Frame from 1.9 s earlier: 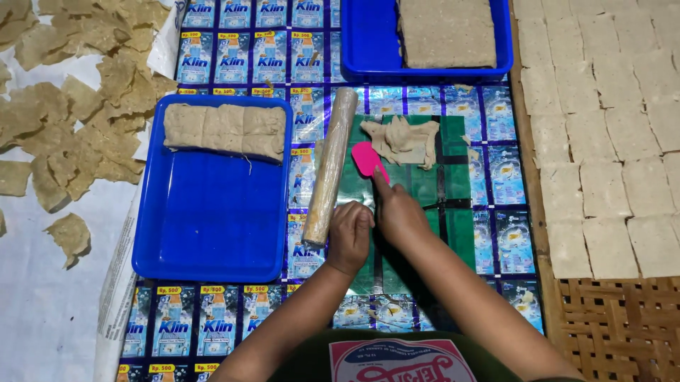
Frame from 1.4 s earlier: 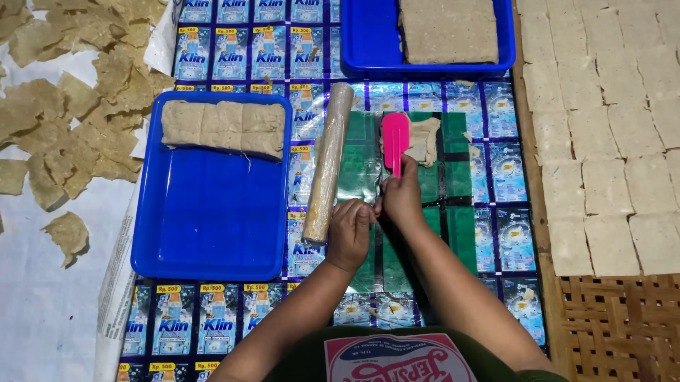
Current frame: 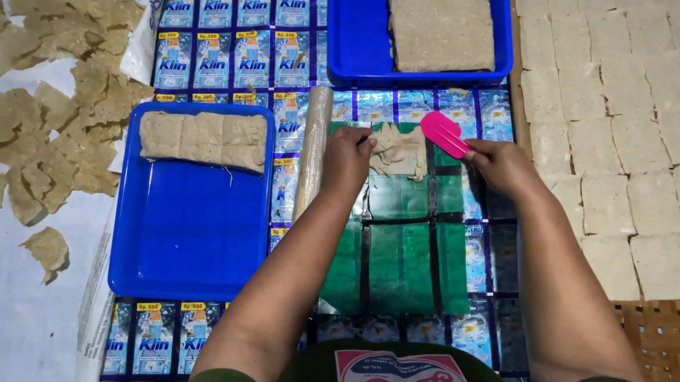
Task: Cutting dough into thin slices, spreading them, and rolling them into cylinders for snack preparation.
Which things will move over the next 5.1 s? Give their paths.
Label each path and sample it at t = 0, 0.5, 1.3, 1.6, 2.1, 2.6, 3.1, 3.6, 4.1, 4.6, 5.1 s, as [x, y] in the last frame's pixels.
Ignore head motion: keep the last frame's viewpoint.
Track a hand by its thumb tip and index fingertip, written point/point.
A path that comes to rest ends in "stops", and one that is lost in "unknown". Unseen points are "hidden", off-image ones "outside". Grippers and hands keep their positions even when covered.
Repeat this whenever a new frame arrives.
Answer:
pink plastic spatula: [463, 150] [442, 175] [431, 165] [434, 181] [405, 181] [416, 178] [429, 172] [361, 274] [365, 266] stops
plastic-wrapped rolling pin: [311, 166] [311, 166] [311, 166] [311, 166] [311, 166] [311, 166] [311, 166] [306, 192] [364, 172] [363, 170] [366, 165]
lump of beige dough: [397, 151] [389, 172] [401, 167] [400, 167] [400, 166] [397, 168] [393, 166] [385, 171] [382, 171] [378, 172] [378, 168]
left hand: [374, 144]/[371, 135] [364, 176]/[370, 174] [394, 169]/[392, 140] [390, 182]/[398, 148] [368, 190]/[377, 159] [390, 205]/[386, 170] [364, 189]/[380, 161] [297, 199]/[293, 175] [361, 185]/[361, 156] [347, 141]/[335, 151] [333, 136]/[325, 114]
right hand: [469, 157]/[462, 147] [470, 189]/[447, 175] [451, 178]/[430, 155] [448, 196]/[433, 169] [411, 199]/[390, 171] [427, 203]/[406, 170] [438, 192]/[422, 171] [382, 257]/[377, 247] [411, 140]/[425, 149] [410, 146]/[419, 155] [415, 142]/[412, 108]

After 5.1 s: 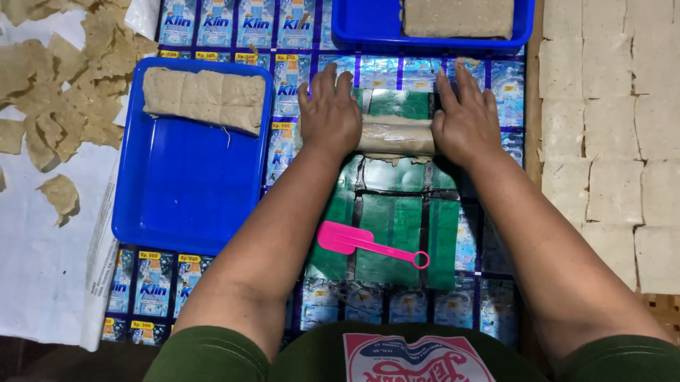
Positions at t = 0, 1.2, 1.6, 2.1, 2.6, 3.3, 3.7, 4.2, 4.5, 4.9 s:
pink plastic spatula: [370, 245] [370, 245] [370, 245] [370, 245] [370, 245] [370, 245] [370, 245] [370, 245] [378, 247] [388, 272]
plastic-wrapped rolling pin: [385, 137] [388, 164] [390, 132] [400, 141] [398, 176] [394, 129] [396, 122] [400, 159] [404, 175] [335, 139]
lump of beige dough: [397, 141] [400, 152] [403, 154] [412, 145] [412, 142] [404, 155] [407, 149] [412, 131] [409, 137] [409, 137]
left hand: [351, 102]/[344, 75] [366, 143]/[361, 115] [366, 76]/[353, 45] [374, 113]/[363, 86] [364, 185]/[359, 153] [368, 87]/[353, 51] [369, 90]/[354, 48] [365, 172]/[365, 140] [371, 190]/[357, 167] [344, 193]/[315, 165]
right hand: [443, 114]/[443, 73] [441, 148]/[447, 111] [448, 76]/[475, 42] [448, 113]/[460, 88] [446, 183]/[467, 150] [450, 78]/[478, 44] [445, 75]/[462, 44] [437, 176]/[463, 137] [374, 251]/[378, 226] [386, 269]/[396, 264]

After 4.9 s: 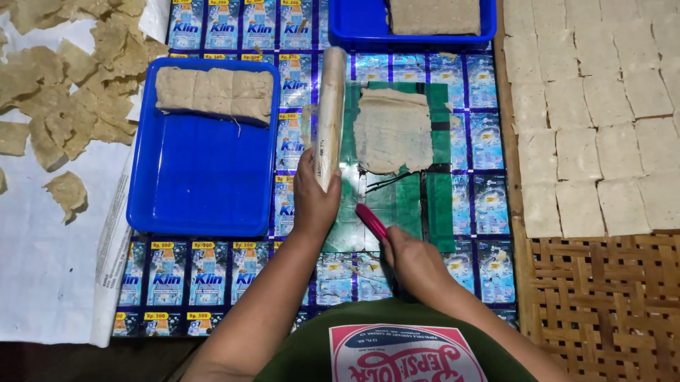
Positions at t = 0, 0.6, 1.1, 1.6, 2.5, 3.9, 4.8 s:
pink plastic spatula: [385, 236] [425, 182] [423, 154] [411, 138] [365, 158] [456, 115] [419, 124]
left hand: [339, 175]/[312, 150] [336, 174]/[328, 153] [334, 172]/[341, 159] stops
right hand: [382, 244]/[390, 240] [426, 192]/[433, 192] [424, 163]/[431, 165] [412, 146]/[420, 149] [368, 168]/[376, 169] [454, 119]/[456, 122] [419, 135]/[419, 130]

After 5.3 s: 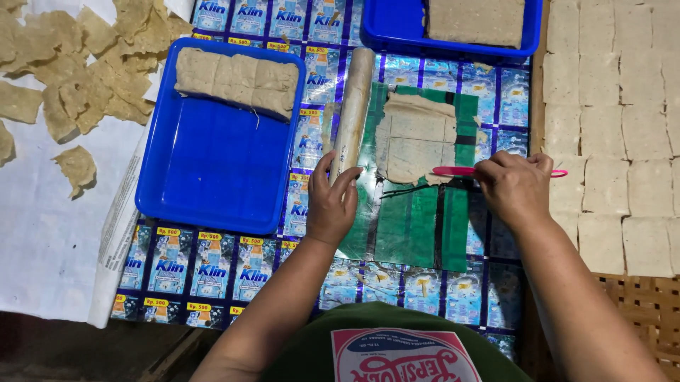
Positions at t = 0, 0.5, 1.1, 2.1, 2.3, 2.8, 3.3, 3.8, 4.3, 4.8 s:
pink plastic spatula: [487, 172] [449, 171] [516, 181] [481, 188] [455, 202] [449, 198] [453, 188] [484, 180] [484, 196] [487, 190]
right hand: [481, 176]/[481, 175] [442, 177]/[442, 174] [512, 181]/[516, 179] [480, 192]/[487, 193] [454, 206]/[465, 203] [448, 206]/[458, 203] [453, 203]/[457, 196] [488, 200]/[478, 179] [491, 201]/[488, 196] [497, 199]/[492, 190]

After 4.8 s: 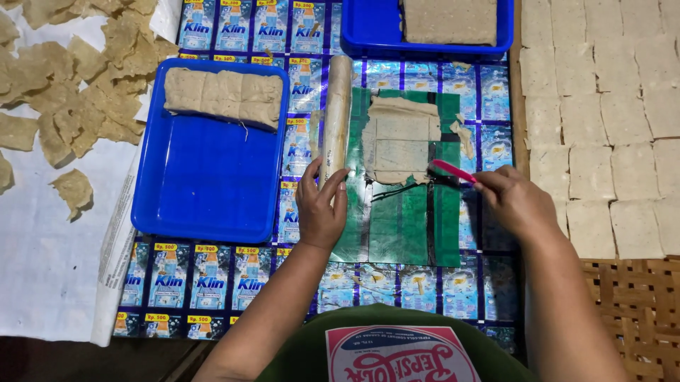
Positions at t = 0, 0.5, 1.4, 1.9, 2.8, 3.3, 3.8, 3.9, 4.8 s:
pink plastic spatula: [473, 181] [470, 173] [467, 150] [467, 150] [467, 150] [467, 150] [467, 150] [467, 150] [463, 157]
plastic-wrapped rolling pin: [336, 133] [318, 130] stops
thin rectangular dough slice: [402, 156] [402, 156] [387, 155] [468, 196] outside outside outside outside outside
left hand: [341, 185]/[349, 170] [411, 182]/[390, 148] [381, 140]/[379, 138] [430, 169]/[438, 182] [492, 238]/[493, 235] [496, 238]/[499, 237] [496, 238]/[498, 238] [495, 238]/[497, 238] [377, 181]/[379, 178]
right hand: [482, 189]/[477, 181] [467, 174]/[450, 171] [435, 148]/[419, 146] [503, 182]/[488, 176] outside outside outside outside [473, 177]/[470, 152]

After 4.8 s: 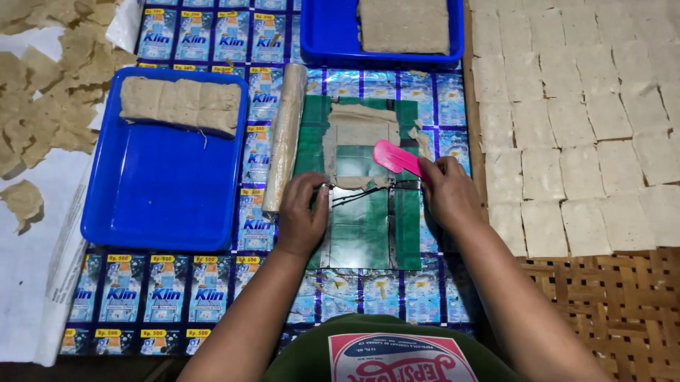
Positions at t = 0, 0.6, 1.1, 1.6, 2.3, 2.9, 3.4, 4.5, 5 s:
pink plastic spatula: [414, 167] [401, 153] [418, 165] [408, 161] [385, 155] [356, 183] [416, 148] [374, 159] [415, 128]
left hand: [326, 187]/[328, 184] [335, 185]/[315, 158] [332, 188]/[313, 162] [338, 190]/[315, 162] [339, 192]/[314, 163] [326, 194]/[311, 159] [351, 209]/[313, 157] [352, 211]/[315, 155] [327, 149]/[315, 120]
right hand: [425, 185]/[420, 162] [401, 166]/[404, 168] [411, 176]/[420, 157] [403, 174]/[412, 151] [387, 182]/[386, 154] [367, 184]/[355, 179] [420, 153]/[416, 151] [381, 164]/[379, 156] [425, 131]/[423, 127]

